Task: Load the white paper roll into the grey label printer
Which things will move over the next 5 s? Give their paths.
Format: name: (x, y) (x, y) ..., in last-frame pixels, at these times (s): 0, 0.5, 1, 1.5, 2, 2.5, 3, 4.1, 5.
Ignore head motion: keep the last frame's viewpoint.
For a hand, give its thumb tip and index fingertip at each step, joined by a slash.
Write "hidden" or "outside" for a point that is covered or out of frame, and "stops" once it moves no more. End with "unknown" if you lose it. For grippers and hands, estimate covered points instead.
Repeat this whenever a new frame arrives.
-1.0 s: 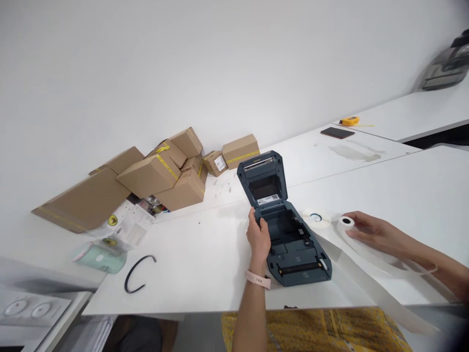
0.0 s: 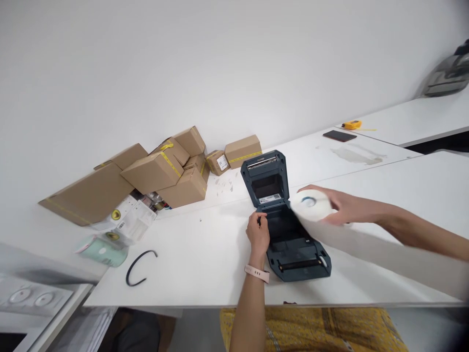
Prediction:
wide white paper roll: (311, 207) (280, 229) (281, 227) stops
left hand: (262, 218)/(267, 216) (262, 217)/(268, 216) (264, 216)/(268, 215) (269, 275)/(280, 282) (312, 296)/(323, 309) (293, 289)/(298, 302) (281, 252)/(262, 242) (314, 292)/(316, 298) (263, 268)/(257, 255)
right hand: (309, 228)/(290, 204) (288, 243)/(270, 225) (281, 238)/(268, 221) (273, 146)/(268, 146) (309, 220)/(291, 207) (314, 252)/(310, 242) (314, 247)/(315, 227) (322, 268)/(306, 248) (300, 261)/(290, 243)

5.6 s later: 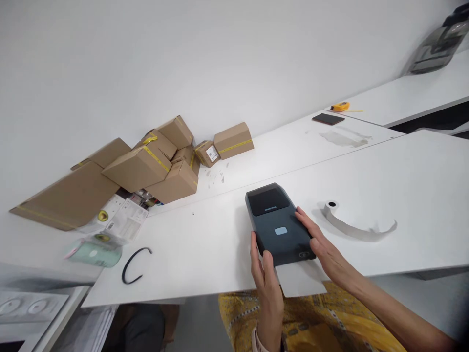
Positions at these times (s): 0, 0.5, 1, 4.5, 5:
narrow white paper roll: (331, 209) (331, 209) hidden (276, 218) (274, 211)
left hand: (262, 252)/(253, 235) (256, 253)/(249, 235) (247, 204)/(243, 199) (255, 210)/(255, 205) (260, 210)/(258, 204)
right hand: (310, 238)/(297, 213) (314, 237)/(304, 213) (268, 149)/(261, 150) (268, 223)/(272, 220) (266, 217)/(263, 212)

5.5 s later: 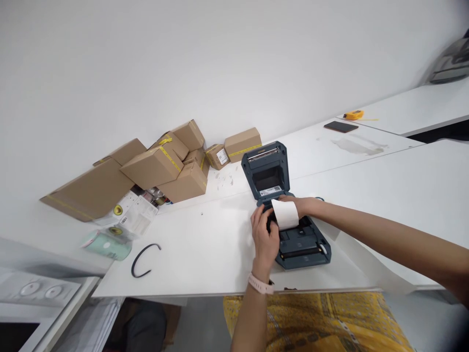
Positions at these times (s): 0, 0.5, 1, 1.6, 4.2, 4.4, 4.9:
grey label printer: (292, 230) (289, 221) (289, 219) (290, 222) stops
left hand: (273, 222)/(275, 210) (306, 261)/(315, 266) (307, 270)/(318, 270) (301, 274)/(316, 273) (323, 275)/(330, 301) (293, 274)/(297, 298) (277, 262)/(265, 248)

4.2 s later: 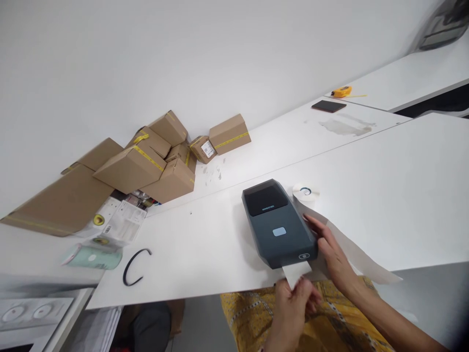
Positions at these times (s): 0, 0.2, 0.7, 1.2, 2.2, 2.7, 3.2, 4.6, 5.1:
narrow white paper roll: hidden hidden hidden hidden (270, 220) (270, 220) (263, 199) (273, 212) (298, 213)
left hand: (309, 276)/(317, 299) (279, 275)/(285, 299) (262, 266)/(251, 249) (262, 265)/(244, 244) (258, 207)/(244, 197) (251, 208)/(240, 195) stops
right hand: (319, 240)/(308, 219) (297, 249)/(286, 236) (281, 248)/(276, 234) (299, 240)/(291, 214) (237, 114)/(241, 130) (236, 141)/(234, 134) (267, 195)/(273, 202) (273, 216)/(272, 216) unknown

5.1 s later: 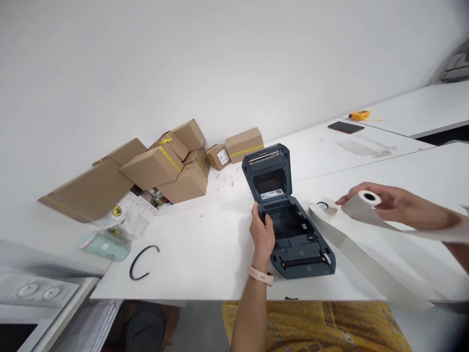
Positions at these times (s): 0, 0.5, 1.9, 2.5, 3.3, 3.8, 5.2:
wide white paper roll: (322, 209) (322, 209) (284, 216) (286, 218) (282, 221) (283, 222) hidden
narrow white paper roll: (314, 225) (348, 230) stops
left hand: (266, 215)/(258, 202) (266, 215)/(258, 203) (264, 217)/(268, 211) (264, 216)/(268, 212) (267, 215)/(268, 211) (267, 276)/(278, 277) (279, 252)/(261, 240)

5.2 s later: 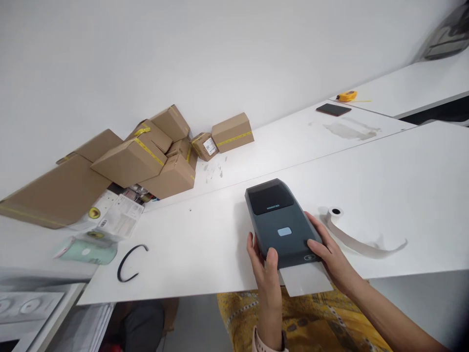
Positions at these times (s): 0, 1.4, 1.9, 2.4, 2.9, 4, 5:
left hand: (267, 246)/(250, 233) (312, 284)/(323, 321) (268, 261)/(251, 239) (283, 263)/(256, 238) (271, 260)/(252, 238) (255, 208)/(249, 200) (253, 208)/(241, 198)
right hand: (306, 235)/(304, 214) (325, 237)/(313, 216) (292, 249)/(283, 233) (292, 252)/(284, 236) (320, 245)/(312, 220) (251, 135)/(258, 116) (279, 225)/(259, 210)

